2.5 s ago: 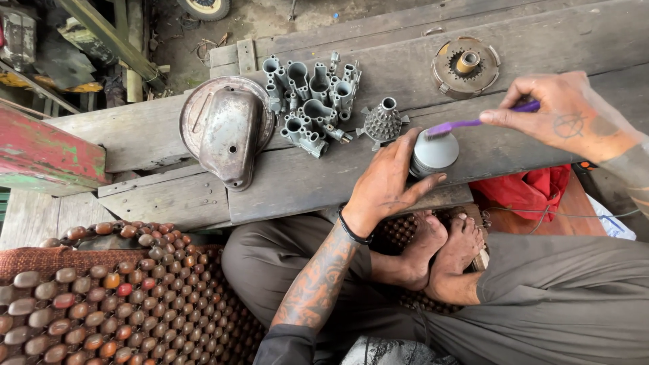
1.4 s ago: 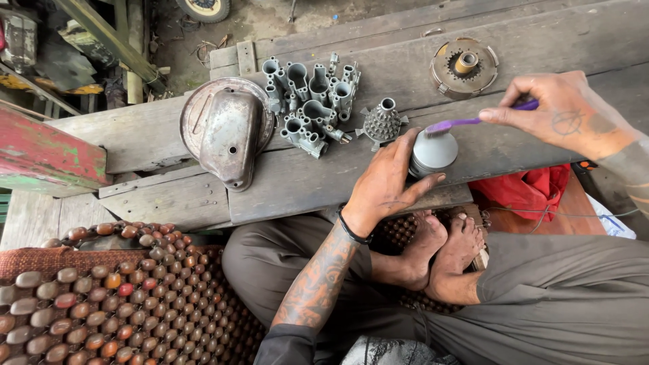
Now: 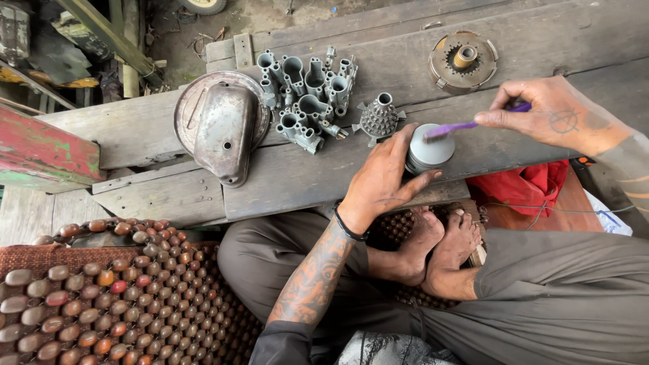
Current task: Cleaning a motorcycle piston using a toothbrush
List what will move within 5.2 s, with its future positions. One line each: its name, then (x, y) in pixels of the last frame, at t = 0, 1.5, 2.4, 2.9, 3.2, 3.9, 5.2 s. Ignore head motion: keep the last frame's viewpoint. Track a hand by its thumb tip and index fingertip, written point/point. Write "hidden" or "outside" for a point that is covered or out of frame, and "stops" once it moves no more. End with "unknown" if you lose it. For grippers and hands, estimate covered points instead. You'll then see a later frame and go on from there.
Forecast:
purple toothbrush: (473, 124) (468, 131) (479, 129) (471, 126) (473, 123) (471, 127) (469, 109)
left hand: (435, 175)/(418, 125) (456, 178)/(431, 129) (443, 178)/(431, 123) (438, 179)/(426, 122) stops
right hand: (485, 119)/(499, 121) (475, 124)/(477, 119) (484, 128)/(491, 114) (479, 125)/(489, 113) (474, 126)/(490, 112) (481, 114)/(489, 114) (476, 106)/(492, 112)

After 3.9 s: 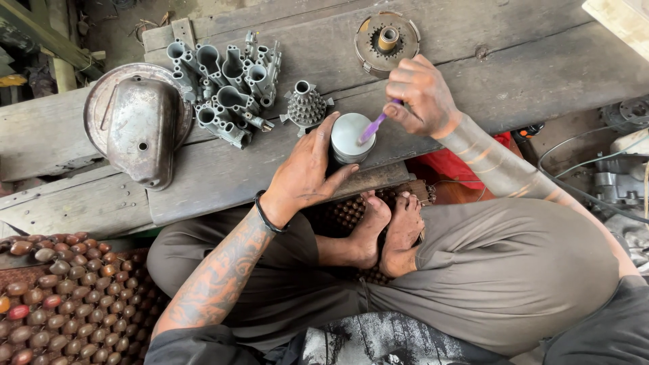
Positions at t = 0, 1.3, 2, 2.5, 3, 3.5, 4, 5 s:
purple toothbrush: (381, 119) (379, 101) (381, 118) (374, 124) (381, 112) (376, 106) (383, 116) (385, 116)
right hand: (384, 106)/(401, 105) (381, 98)/(403, 103) (380, 112)/(400, 108) (370, 119)/(393, 111) (386, 109)/(400, 110) (380, 101)/(404, 102) (385, 105)/(408, 104) (386, 110)/(404, 107)

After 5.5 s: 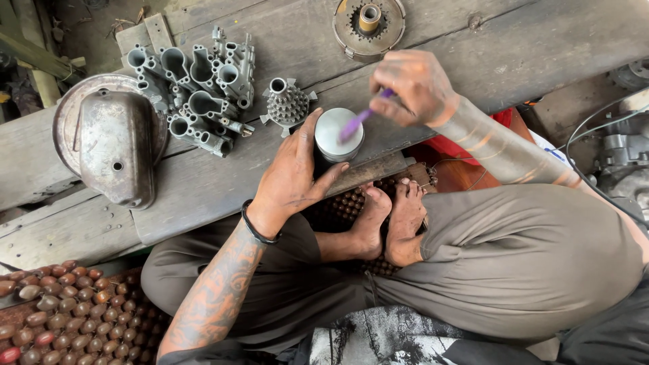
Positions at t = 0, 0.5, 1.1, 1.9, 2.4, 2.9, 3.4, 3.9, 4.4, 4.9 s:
purple toothbrush: (368, 112) (370, 109) (364, 115) (366, 114) (359, 111) (364, 113) (355, 124) (358, 123) (366, 122) (366, 119)
left hand: (344, 168)/(317, 112) (343, 169)/(318, 112) (341, 171)/(317, 115) (329, 169)/(309, 108) (329, 166)/(310, 105) (333, 171)/(314, 111) (339, 172)/(315, 118) (332, 171)/(303, 118) (336, 169)/(308, 116) (337, 168)/(310, 115)
right hand: (371, 108)/(381, 95) (373, 107)/(390, 95) (363, 106)/(386, 95) (369, 108)/(384, 100) (371, 108)/(386, 103) (370, 99)/(388, 97) (357, 113)/(381, 101) (356, 112)/(378, 99) (362, 114)/(382, 100) (362, 113)/(380, 98)

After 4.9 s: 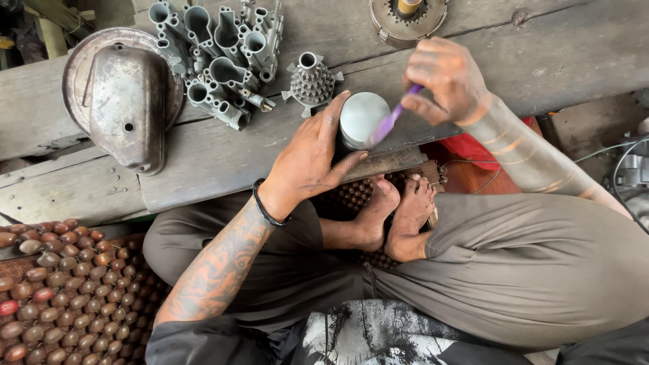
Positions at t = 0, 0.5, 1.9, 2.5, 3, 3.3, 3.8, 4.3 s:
purple toothbrush: (400, 107) (400, 103) (401, 101) (398, 91) (397, 90) (400, 99) stops

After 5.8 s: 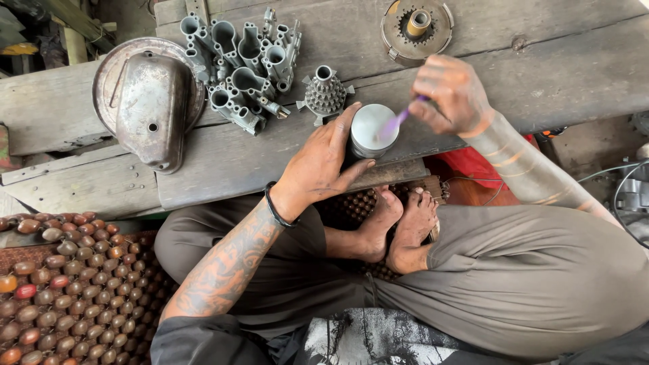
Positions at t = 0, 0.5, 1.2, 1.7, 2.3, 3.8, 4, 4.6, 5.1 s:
purple toothbrush: (405, 114) (404, 101) (404, 106) (407, 107) (407, 104) (407, 106) (407, 109) (411, 103) (417, 110)
right hand: (405, 107)/(423, 101) (407, 96)/(421, 96) (404, 105)/(420, 102) (406, 104)/(421, 102) (406, 106)/(417, 99) (402, 112)/(417, 103) (402, 117)/(415, 105) (408, 96)/(424, 103) (415, 98)/(429, 104)

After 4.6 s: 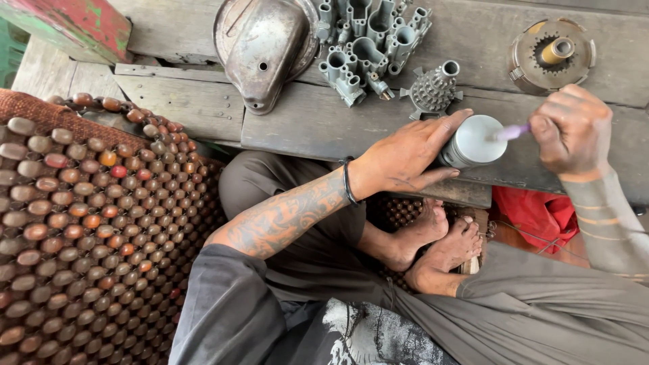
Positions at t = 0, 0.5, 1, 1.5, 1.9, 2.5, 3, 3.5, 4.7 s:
purple toothbrush: (522, 129) (525, 137) (524, 133) (519, 132) (514, 138) (508, 149) (508, 147) (506, 153) (516, 121)
right hand: (526, 120)/(534, 133) (530, 125)/(539, 136) (530, 123)/(541, 136) (523, 118)/(546, 136) (524, 120)/(539, 136) (515, 131)/(536, 139) (517, 128)/(537, 137) (518, 135)/(535, 139) (520, 120)/(536, 133)

